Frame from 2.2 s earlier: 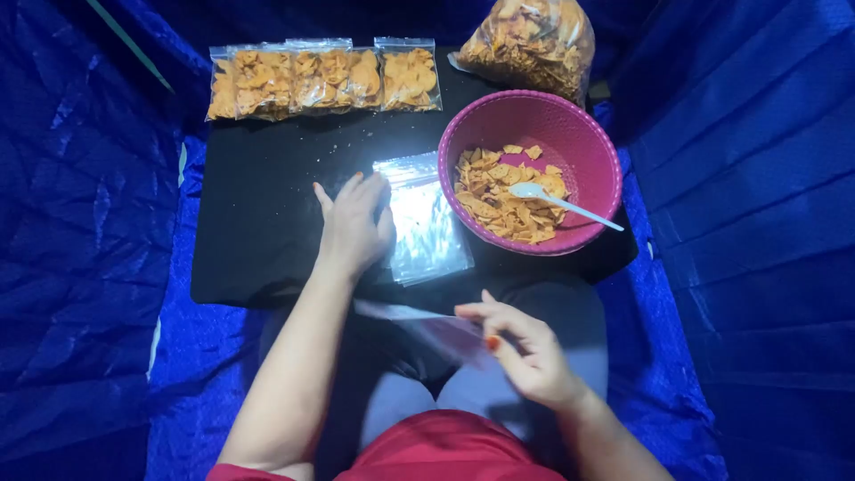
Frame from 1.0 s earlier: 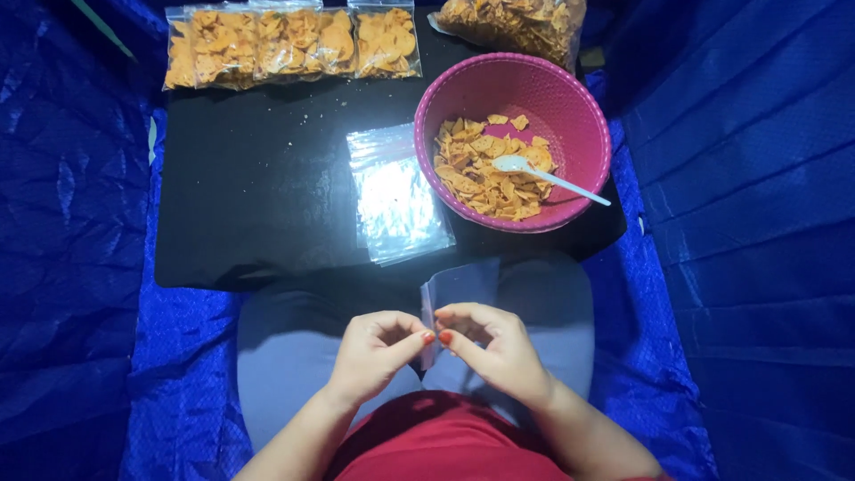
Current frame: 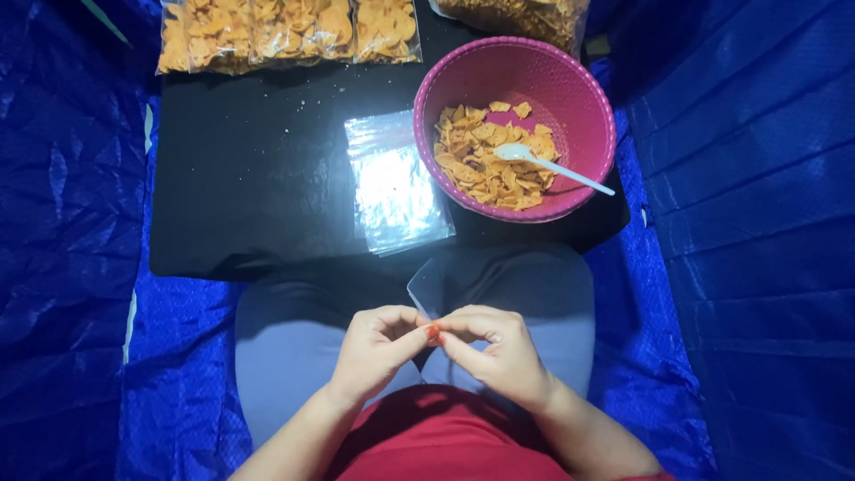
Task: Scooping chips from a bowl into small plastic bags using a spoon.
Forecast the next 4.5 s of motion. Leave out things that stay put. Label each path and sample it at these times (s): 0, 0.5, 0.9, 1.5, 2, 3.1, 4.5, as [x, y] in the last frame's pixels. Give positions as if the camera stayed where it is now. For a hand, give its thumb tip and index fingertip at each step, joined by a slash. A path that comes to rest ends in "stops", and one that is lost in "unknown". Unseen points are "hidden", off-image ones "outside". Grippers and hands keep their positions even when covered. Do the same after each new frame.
small clear zip bag: [427, 294] [430, 307] [421, 321] [405, 329] [393, 315] [416, 321] [361, 280]
left hand: [428, 334]/[435, 335] [427, 343]/[429, 344] [433, 346]/[419, 336] [430, 348]/[425, 326] [424, 346]/[422, 345] [428, 357]/[417, 366] [421, 329]/[413, 314]
right hand: [444, 342]/[434, 329] [450, 332]/[441, 331] [430, 350]/[435, 317] [443, 339]/[429, 341] [438, 340]/[435, 338] [438, 354]/[438, 359] [429, 360]/[393, 333]

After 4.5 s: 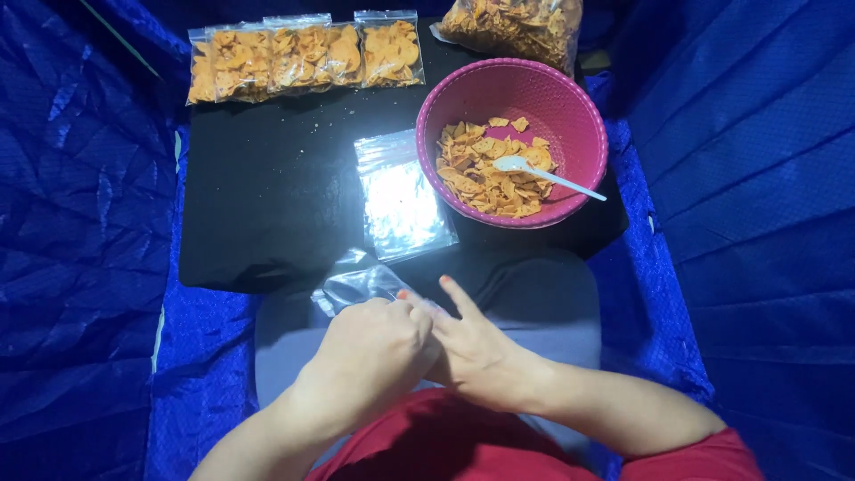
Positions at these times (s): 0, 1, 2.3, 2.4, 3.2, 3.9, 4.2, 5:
small clear zip bag: [363, 291] [376, 275] [371, 272] [379, 274] [415, 317] [408, 319] [404, 281] [348, 283]
left hand: [419, 336]/[411, 322] [419, 320]/[396, 262] [394, 301]/[396, 263] [396, 308]/[391, 261] [376, 318]/[359, 285] [352, 273]/[350, 272] [340, 292]/[305, 258] [400, 343]/[401, 261]
right hand: [429, 367]/[394, 342] [424, 357]/[382, 313] [417, 355]/[383, 317] [397, 350]/[382, 322] [467, 380]/[432, 292] [468, 381]/[430, 315] [455, 368]/[429, 292] [409, 359]/[378, 317]

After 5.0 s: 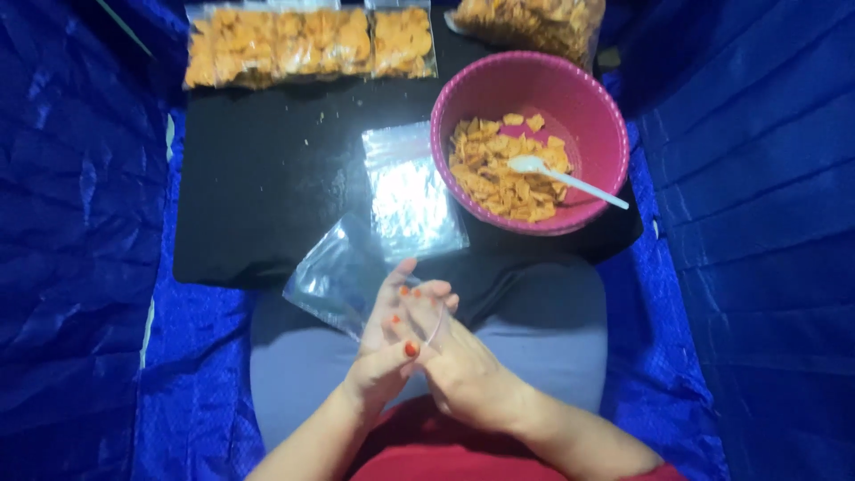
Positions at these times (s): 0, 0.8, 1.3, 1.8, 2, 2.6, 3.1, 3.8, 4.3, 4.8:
small clear zip bag: [358, 285] [362, 283] [359, 281] [359, 286] [363, 280] [378, 266] [369, 279] [352, 226] [308, 151] [304, 149]
left hand: [413, 350]/[413, 262] [416, 355]/[413, 263] [370, 288]/[398, 262] [395, 308]/[405, 262] [397, 354]/[412, 252] [403, 333]/[413, 261] [410, 315]/[415, 266] [391, 278]/[398, 220] [315, 158]/[343, 140] [324, 160]/[344, 144]
right hand: [418, 364]/[390, 321] [419, 361]/[398, 310] [426, 364]/[391, 327] [432, 362]/[409, 328] [437, 364]/[394, 328] [430, 375]/[440, 281] [427, 356]/[408, 327] [413, 321]/[393, 285] [379, 189]/[371, 171] [364, 171]/[360, 158]

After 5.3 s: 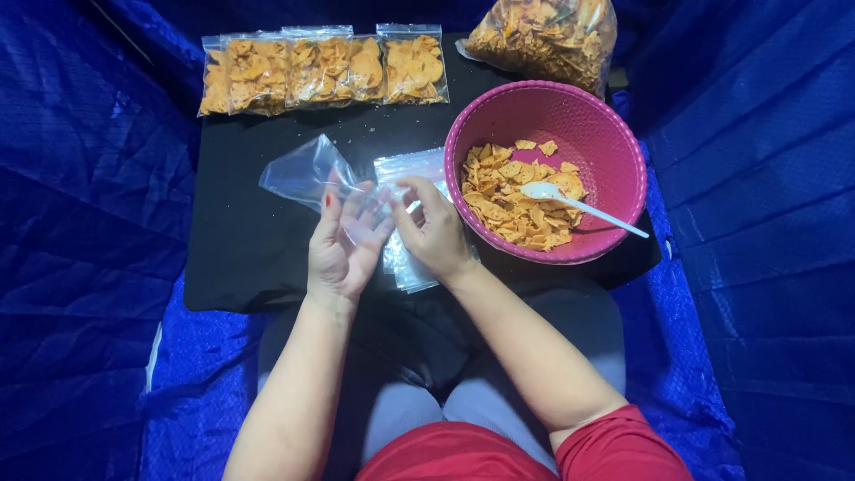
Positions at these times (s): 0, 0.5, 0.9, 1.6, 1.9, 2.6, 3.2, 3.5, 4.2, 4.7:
small clear zip bag: [322, 186] [340, 201] [338, 215] [330, 196] [331, 204] [322, 184] [326, 186] [330, 184] [332, 203] [339, 191]
left hand: [332, 195]/[337, 175] [253, 154]/[286, 154] [299, 167]/[298, 167] [282, 229]/[330, 178] [251, 201]/[281, 171] [251, 192]/[256, 163] [270, 186]/[269, 156] [259, 184]/[314, 151] [368, 241]/[365, 148] [258, 245]/[221, 152]
right hand: [391, 201]/[397, 185] [401, 204]/[392, 199] [397, 205]/[388, 203] [402, 201]/[393, 192] [393, 212]/[389, 187] [374, 232]/[371, 215] [376, 229]/[358, 221] [378, 230]/[357, 227] [390, 229]/[380, 223] [396, 227]/[388, 228]

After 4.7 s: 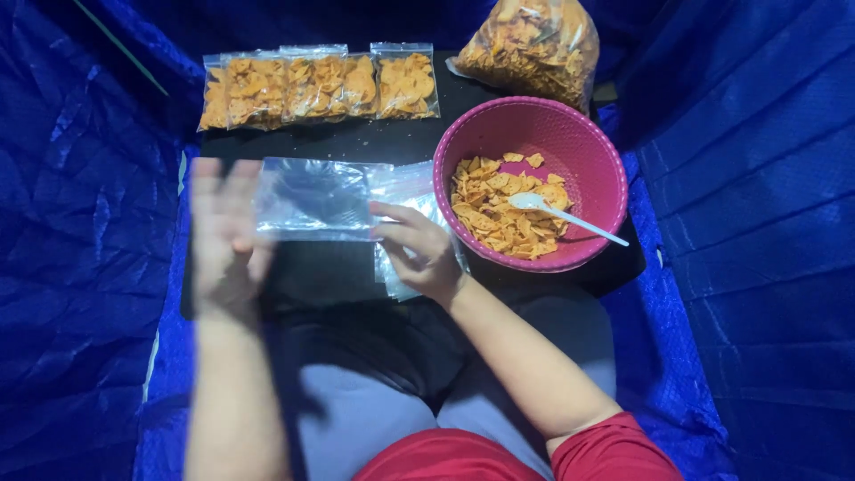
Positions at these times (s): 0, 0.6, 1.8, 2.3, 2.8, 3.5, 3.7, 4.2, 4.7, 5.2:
small clear zip bag: [321, 199] [353, 218] [363, 200] stops
white plastic spoon: [561, 215] [561, 215] [561, 215] [561, 215] [546, 212] [584, 189] [580, 203] [570, 198] [538, 211] [555, 239]
left hand: [241, 254]/[205, 163] [373, 283]/[373, 172] [390, 238]/[395, 173] [400, 243]/[389, 174] [395, 236]/[394, 177] [398, 226]/[392, 167] stops
right hand: [378, 234]/[370, 235] [373, 245]/[358, 241] [402, 220]/[372, 189] [372, 256]/[358, 223] [530, 212]/[537, 184] [609, 177]/[609, 190] [604, 217]/[610, 201] [610, 196]/[605, 196] [567, 215]/[564, 212] [591, 244]/[588, 244]

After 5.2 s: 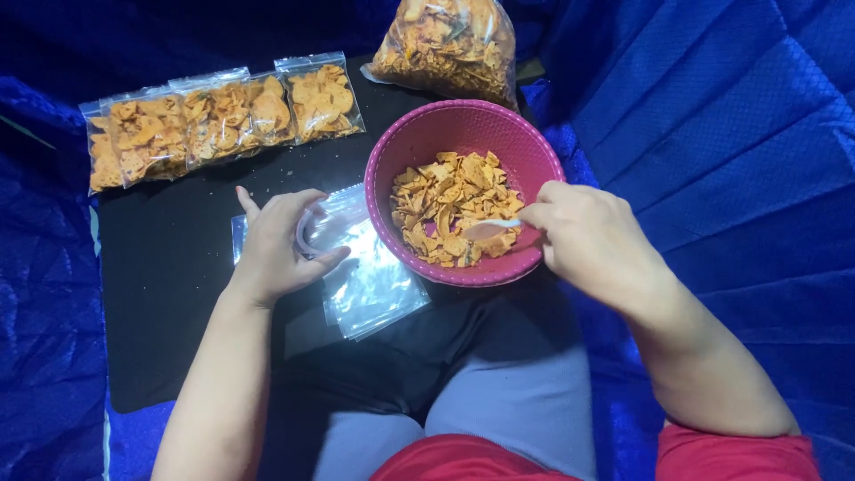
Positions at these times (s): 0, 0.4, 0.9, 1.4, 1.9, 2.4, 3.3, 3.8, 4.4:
small clear zip bag: [309, 231] [306, 230] [306, 231] [304, 229] [304, 231] [306, 231] [343, 252] [342, 240] [340, 225]
white plastic spoon: [508, 224] [479, 203] [507, 167] [491, 169] [477, 181] [446, 193] [408, 222] [420, 206] [508, 183]
large round orange chip: hidden hidden hidden [420, 193] [420, 193] [410, 185] [359, 229] hidden hidden
left hand: [349, 247]/[324, 194] [347, 247]/[323, 193] [346, 247]/[322, 195] [346, 247]/[320, 193] [345, 246]/[318, 193] [345, 251]/[318, 191] [379, 281]/[340, 200] [367, 264]/[339, 197] [377, 253]/[351, 182]
right hand: [541, 232]/[537, 232] [519, 216]/[509, 213] [544, 186]/[533, 182] [524, 177]/[510, 178] [506, 191]/[497, 187] [482, 195]/[469, 191] [448, 227]/[430, 225] [460, 224]/[451, 218] [535, 183]/[534, 189]

